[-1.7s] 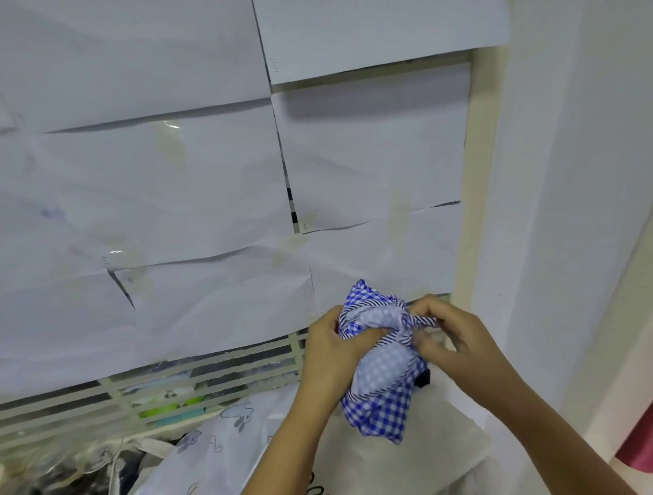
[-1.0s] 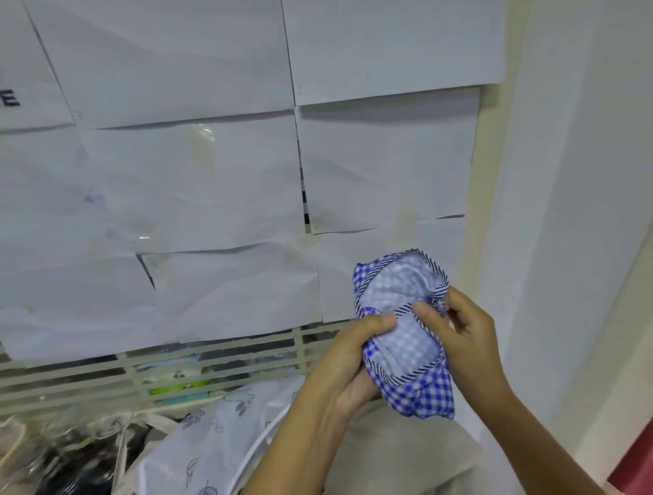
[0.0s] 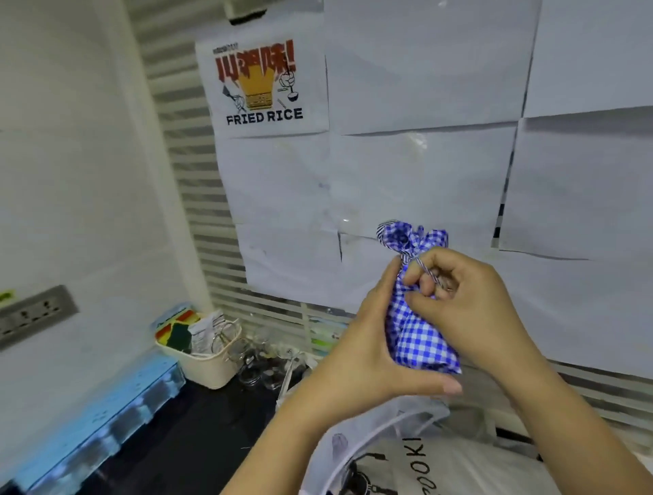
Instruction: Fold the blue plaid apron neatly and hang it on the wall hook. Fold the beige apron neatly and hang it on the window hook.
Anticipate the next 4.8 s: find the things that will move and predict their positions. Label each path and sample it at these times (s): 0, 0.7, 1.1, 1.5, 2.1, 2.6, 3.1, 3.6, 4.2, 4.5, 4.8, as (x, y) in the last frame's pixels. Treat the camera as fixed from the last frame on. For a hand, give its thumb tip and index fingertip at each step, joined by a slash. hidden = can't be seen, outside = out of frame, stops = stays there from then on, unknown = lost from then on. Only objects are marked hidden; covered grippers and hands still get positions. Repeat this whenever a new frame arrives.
blue plaid apron: (413, 301) (18, 217) outside outside outside outside outside outside hidden hidden hidden
beige cooking apron: (459, 470) (459, 470) (459, 470) (459, 470) (459, 470) (459, 470) (459, 470) (459, 470) (459, 470) (459, 470) outside
left hand: (455, 381)/(403, 256) outside/(13, 215) outside outside outside outside outside outside (231, 411)/(217, 413) outside/(340, 473) outside/(369, 486)
right hand: (406, 299)/(402, 287) (24, 222)/outside outside outside outside outside outside outside (382, 425)/(410, 415) outside outside

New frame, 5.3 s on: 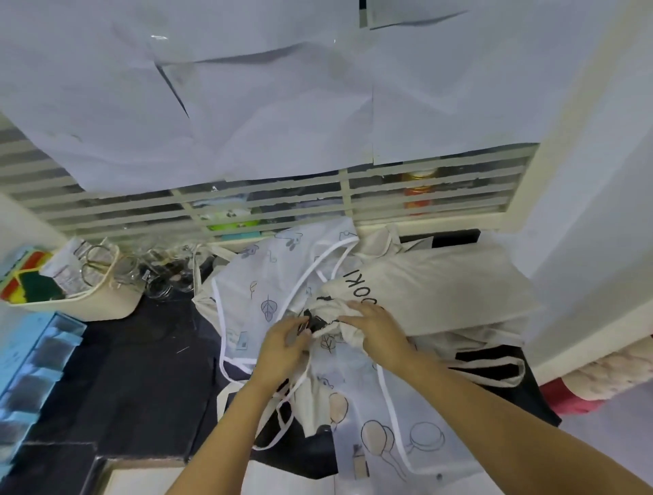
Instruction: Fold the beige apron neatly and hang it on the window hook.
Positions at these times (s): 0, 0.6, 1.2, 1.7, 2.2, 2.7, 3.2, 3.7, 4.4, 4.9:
beige cooking apron: (408, 298) (395, 283) (457, 413) (379, 405) (360, 415) (354, 418) (371, 367) (371, 337) (358, 346) (364, 373)
left hand: (306, 331)/(309, 318) (377, 347)/(278, 252) outside/(298, 469) (246, 461)/(251, 464) (277, 478)/(281, 475) (227, 447)/(239, 469) (195, 281)/(172, 294) (278, 229)/(269, 237) (288, 235)/(292, 239) (263, 316)/(257, 323)
right hand: (372, 338)/(340, 315) (372, 290)/(350, 319) outside outside outside (456, 428)/(433, 441) (636, 197)/(623, 205) (467, 166)/(465, 171) (402, 214)/(397, 245) (444, 317)/(449, 314)

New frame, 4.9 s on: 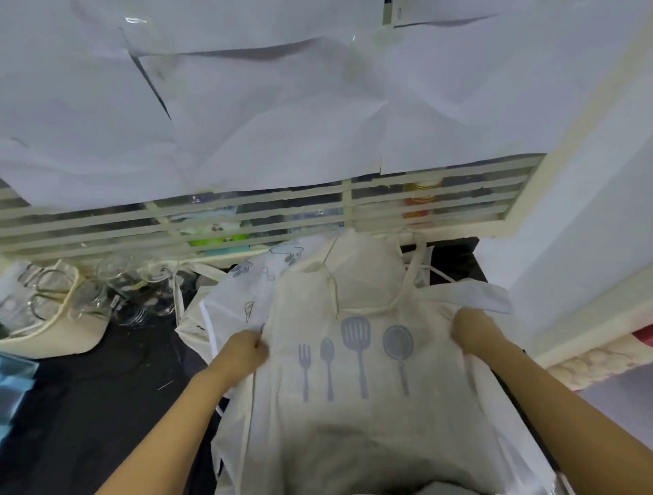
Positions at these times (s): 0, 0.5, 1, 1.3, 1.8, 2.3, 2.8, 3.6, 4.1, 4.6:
beige cooking apron: (362, 388) (367, 369) (364, 384) (369, 379) (364, 360) (357, 336) (355, 359) (356, 398) (364, 393) (387, 450)
left hand: (261, 345)/(258, 356) (227, 298)/(233, 298) (225, 322)/(221, 337) (285, 285)/(274, 261) (319, 258)/(321, 248) (291, 227)/(279, 233) (298, 260)/(287, 246) outside/(352, 462) outside/(354, 455) outside
right hand: (455, 333)/(458, 328) (462, 261)/(458, 266) (455, 287)/(452, 288) (448, 281)/(453, 278) (378, 302)/(369, 292) (391, 179)/(380, 178) (395, 337)/(396, 337) outside/(574, 466) outside/(535, 460) outside

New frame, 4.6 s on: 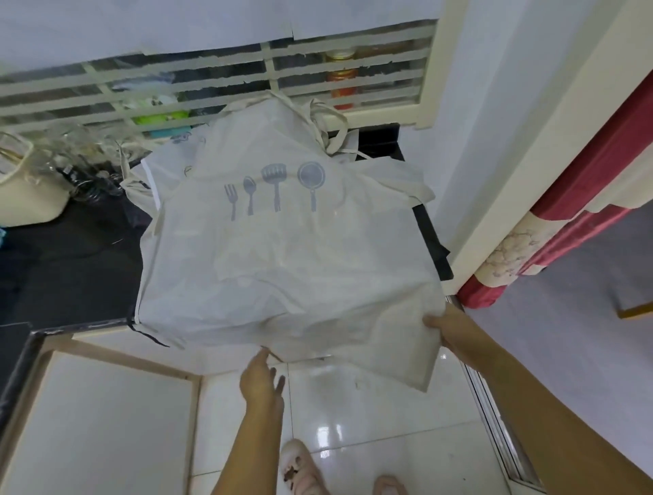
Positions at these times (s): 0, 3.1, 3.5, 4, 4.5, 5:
beige cooking apron: (291, 255) (290, 174) (275, 194) (285, 203) (289, 203) (312, 252)
left hand: (271, 350)/(268, 352) (162, 134)/(169, 133) (215, 167)/(199, 168) (239, 251)/(251, 264) (214, 276)/(213, 275) (232, 334)/(222, 340)
right hand: (417, 316)/(410, 303) (378, 53)/(381, 82) (333, 170)/(331, 185) (384, 229)/(377, 245) (409, 197)/(407, 193) (404, 287)/(420, 315)

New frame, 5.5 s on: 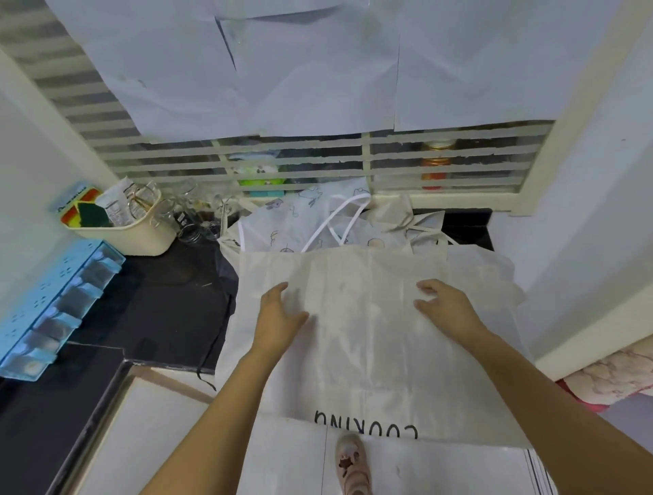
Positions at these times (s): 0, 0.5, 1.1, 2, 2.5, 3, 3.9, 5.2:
beige cooking apron: (367, 342) (363, 315) (373, 311) (364, 303) (358, 307) (358, 308) (361, 289) (369, 273)
left hand: (306, 312)/(284, 282) (337, 275)/(332, 243) (320, 279)/(325, 281) (324, 278)/(329, 276) (298, 269)/(297, 270) (292, 258)/(300, 260) (310, 262)/(309, 250) (366, 310)/(358, 299)
right hand: (415, 301)/(418, 286) (395, 244)/(404, 247) (414, 230)/(421, 233) (350, 199)/(343, 202) (355, 210)/(350, 211) (378, 268)/(375, 251) (370, 234)/(379, 226) (372, 298)/(370, 274)

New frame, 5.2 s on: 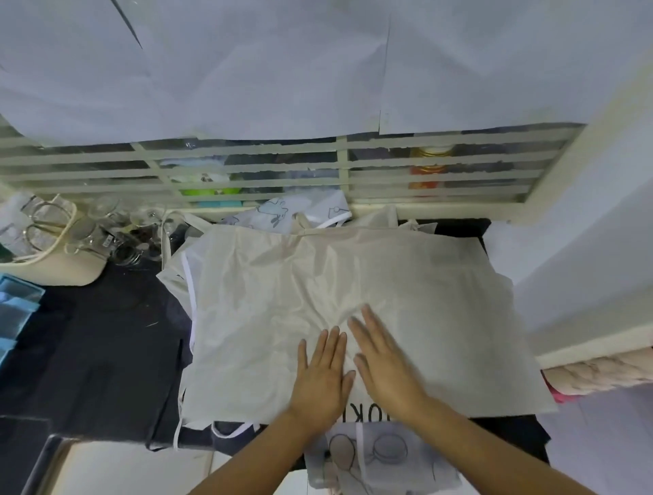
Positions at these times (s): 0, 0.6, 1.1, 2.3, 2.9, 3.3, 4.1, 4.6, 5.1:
beige cooking apron: (352, 316) (350, 334) (422, 370) (313, 428) (323, 406) (312, 414) (327, 406) (327, 408) (327, 442)
left hand: (349, 365)/(338, 341) (311, 386)/(272, 362) (428, 367)/(396, 316) (259, 368)/(256, 351) (324, 423)/(324, 382) (233, 375)/(239, 383) outside/(314, 431) outside/(313, 432) outside/(298, 464)
right hand: (356, 352)/(352, 318) (514, 397)/(518, 408) (605, 389)/(598, 377) outside/(269, 451) (340, 448)/(334, 395) (360, 472)/(350, 412) (423, 457)/(442, 463) (424, 479)/outside outside

